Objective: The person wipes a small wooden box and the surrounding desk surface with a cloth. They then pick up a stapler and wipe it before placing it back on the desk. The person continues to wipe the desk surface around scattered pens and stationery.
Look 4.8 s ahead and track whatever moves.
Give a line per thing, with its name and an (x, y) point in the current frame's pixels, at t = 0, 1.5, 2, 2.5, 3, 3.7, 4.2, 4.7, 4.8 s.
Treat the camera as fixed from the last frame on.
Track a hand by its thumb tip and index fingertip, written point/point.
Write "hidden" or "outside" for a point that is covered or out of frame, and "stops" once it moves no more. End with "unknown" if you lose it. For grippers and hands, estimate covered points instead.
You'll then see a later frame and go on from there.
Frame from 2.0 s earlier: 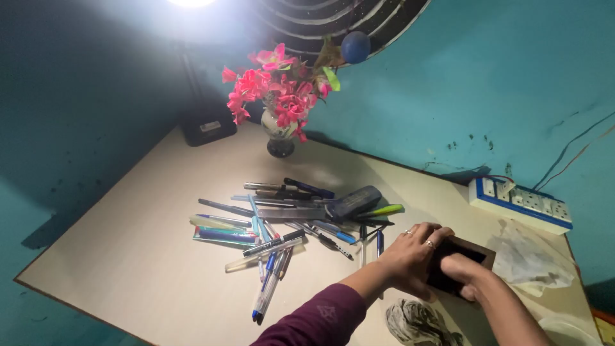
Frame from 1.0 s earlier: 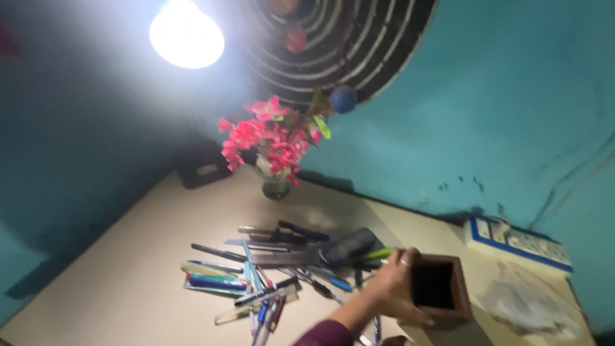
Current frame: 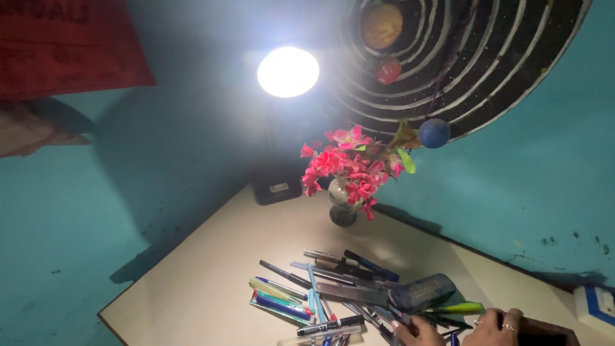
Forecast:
small wooden box: (543, 334) hidden outside outside outside outside outside outside outside
dark blue pencil case: (423, 291) (424, 278) (425, 269) (453, 299) stops
pale yellow-green highlighter: (271, 290) (249, 285) (273, 300) stops
long metal ruler: (352, 294) (352, 294) (365, 290) (404, 320) stops
left hand: (512, 330)/(517, 312) (276, 297)/(278, 278) (411, 327)/(406, 289) (568, 345)/(530, 304) outside/(515, 316) outside outside outside outside
right hand: (393, 321)/(398, 319) (395, 299)/(393, 285) (431, 291)/(428, 277) outside outside outside outside outside outside

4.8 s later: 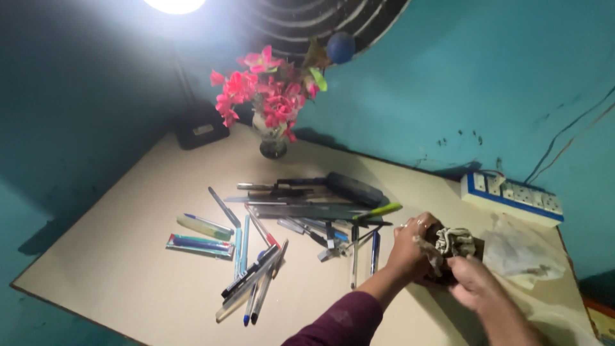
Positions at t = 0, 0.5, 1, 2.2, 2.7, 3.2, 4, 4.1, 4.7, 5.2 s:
small wooden box: (450, 261) (442, 270) (446, 277) (456, 290) (448, 280) (432, 278) (443, 279) (444, 283) (439, 257) (442, 260)
off-white cleaning cloth: (450, 245) (446, 252) (463, 255) hidden hidden (454, 229) (486, 279) (487, 279) (427, 272) (473, 261)
left hand: (439, 246)/(436, 229) (440, 235)/(439, 232) (447, 247)/(462, 230) (455, 253)/(456, 247) (434, 243)/(442, 243) (415, 227)/(420, 216) (421, 202)/(414, 200) (428, 202)/(416, 195) (437, 227)/(437, 217) (439, 215)/(433, 225)
right hand: (433, 261)/(426, 253) (445, 278)/(451, 272) (446, 272)/(452, 265) (441, 295)/(436, 288) (440, 260)/(430, 251) (491, 212)/(486, 217) (429, 233)/(432, 218) (427, 237)/(433, 223) (431, 284)/(433, 258) (470, 276)/(494, 267)

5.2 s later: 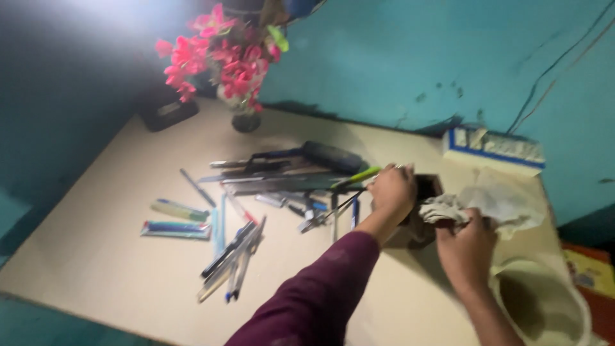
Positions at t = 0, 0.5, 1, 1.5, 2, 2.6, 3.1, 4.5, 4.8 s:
small wooden box: (415, 211) (420, 230) (408, 195) (339, 167) (238, 185) (313, 200) (327, 184) (234, 205) (236, 210)
off-white cleaning cloth: (444, 210) (424, 178) (403, 176) (345, 150) (235, 153) (323, 168) (333, 151) (255, 169) (278, 174)
teal pen packet: (176, 230) (176, 230) (176, 230) (176, 230) (193, 225) hidden hidden (256, 247) (256, 247)
black marker: (229, 249) (229, 249) (229, 249) hidden hidden (241, 251) hidden (278, 290) (278, 290)
red and clear pen: (240, 207) (240, 207) (240, 207) (240, 207) (255, 213) (273, 221) hidden hidden hidden
light blue pen: (222, 223) (222, 223) (222, 223) (222, 223) (222, 223) (266, 221) hidden hidden hidden
long metal ruler: (286, 184) (286, 184) (286, 184) (286, 184) (286, 184) (286, 184) (249, 177) hidden hidden
left hand: (410, 168)/(406, 179) (410, 178)/(410, 188) (399, 180)/(380, 168) (325, 172)/(321, 160) (180, 202)/(146, 195) (251, 209)/(224, 191) (305, 221)/(289, 184) (248, 175)/(249, 194) (238, 156)/(255, 181)
right hand: (441, 224)/(464, 213) (423, 187)/(426, 176) (421, 186)/(418, 175) (365, 152)/(360, 136) (247, 157)/(239, 144) (335, 173)/(325, 157) (347, 158)/(337, 145) (253, 173)/(261, 164) (276, 188)/(278, 179)

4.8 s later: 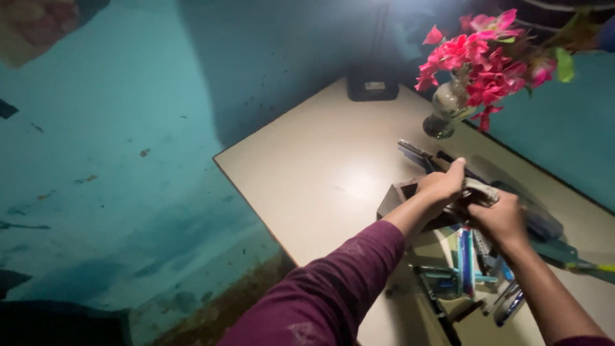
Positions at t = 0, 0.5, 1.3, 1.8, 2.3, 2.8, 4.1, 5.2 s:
small wooden box: (413, 202) (421, 208) (370, 196) (377, 206) (380, 201) (352, 194) (351, 194) (381, 202)
off-white cleaning cloth: (479, 192) (476, 192) (404, 190) (356, 179) (388, 211) (362, 209) (391, 195) (417, 193)
left hand: (458, 157)/(446, 186) (453, 168)/(435, 189) (342, 159)/(362, 168) (318, 179)/(339, 177) (330, 171)/(346, 189) (337, 163)/(337, 184) (333, 168)/(338, 185) (349, 171)/(354, 191)
right hand: (470, 204)/(473, 197) (484, 183)/(452, 188) (424, 165)/(448, 153) (348, 190)/(341, 170) (346, 192)/(350, 172) (372, 176)/(362, 156) (363, 186)/(361, 157) (424, 184)/(416, 176)

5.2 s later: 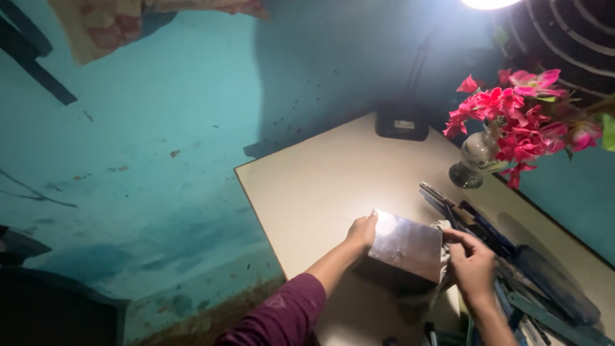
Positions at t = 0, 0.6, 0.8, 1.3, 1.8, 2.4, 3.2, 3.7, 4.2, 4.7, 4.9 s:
small wooden box: (404, 252) (385, 244) (385, 242) (388, 240) (379, 235) (397, 233) (389, 218) (383, 223) (389, 231) (392, 228) (398, 227)
off-white cleaning cloth: (445, 252) (486, 230) (487, 221) (418, 244) (409, 245) (423, 256) (467, 254) (416, 231) (379, 207) (440, 242) (439, 262)
left hand: (375, 213)/(376, 235) (355, 206)/(361, 225) (351, 207)/(362, 221) (358, 207)/(373, 210) (367, 207)/(367, 226) (367, 204)/(366, 220) (357, 220)/(359, 218) (348, 199)/(366, 198) (360, 197)/(361, 211) (363, 196)/(365, 218) (361, 197)/(364, 214)
right hand: (454, 244)/(446, 233) (522, 211)/(512, 191) (512, 196)/(504, 171) (362, 214)/(367, 196) (392, 205)/(401, 204) (434, 211)/(441, 222) (483, 200)/(481, 206) (357, 213)/(361, 192) (368, 197)/(400, 181) (439, 192)/(448, 188) (454, 215)/(453, 207)

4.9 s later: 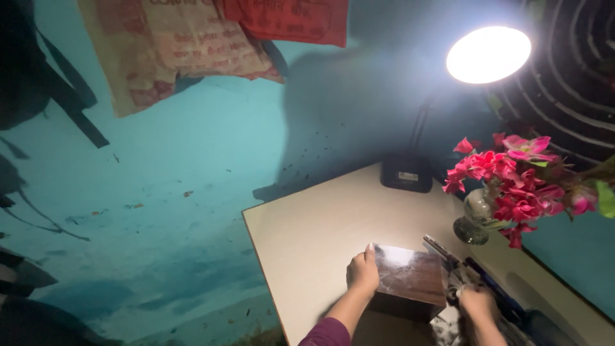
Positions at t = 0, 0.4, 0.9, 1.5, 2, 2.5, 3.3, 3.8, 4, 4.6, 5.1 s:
small wooden box: (407, 279) (398, 278) (398, 286) (379, 293) (389, 298) (392, 294) (408, 305) (390, 288) (381, 289) (367, 293) (369, 295)
off-white cleaning cloth: (450, 319) (419, 269) (414, 316) (397, 265) (441, 290) (493, 309) (476, 294) (419, 245) (386, 241) (390, 271) (412, 276)
left hand: (370, 245)/(373, 263) (375, 245)/(381, 258) (369, 248)/(369, 254) (351, 259)/(360, 269) (359, 264)/(361, 287) (345, 264)/(349, 273) (361, 260)/(362, 272) (372, 226)/(376, 230) (372, 227)/(375, 225) (376, 230)/(377, 231) (383, 236)/(391, 236)
right hand: (463, 270)/(462, 261) (392, 275)/(394, 261) (446, 315)/(436, 314) (397, 273)/(393, 258) (418, 291)/(433, 272) (524, 297)/(541, 277) (490, 264)/(486, 259) (415, 247)/(426, 234) (388, 240)/(399, 230) (388, 261)/(410, 249) (376, 270)/(383, 257)

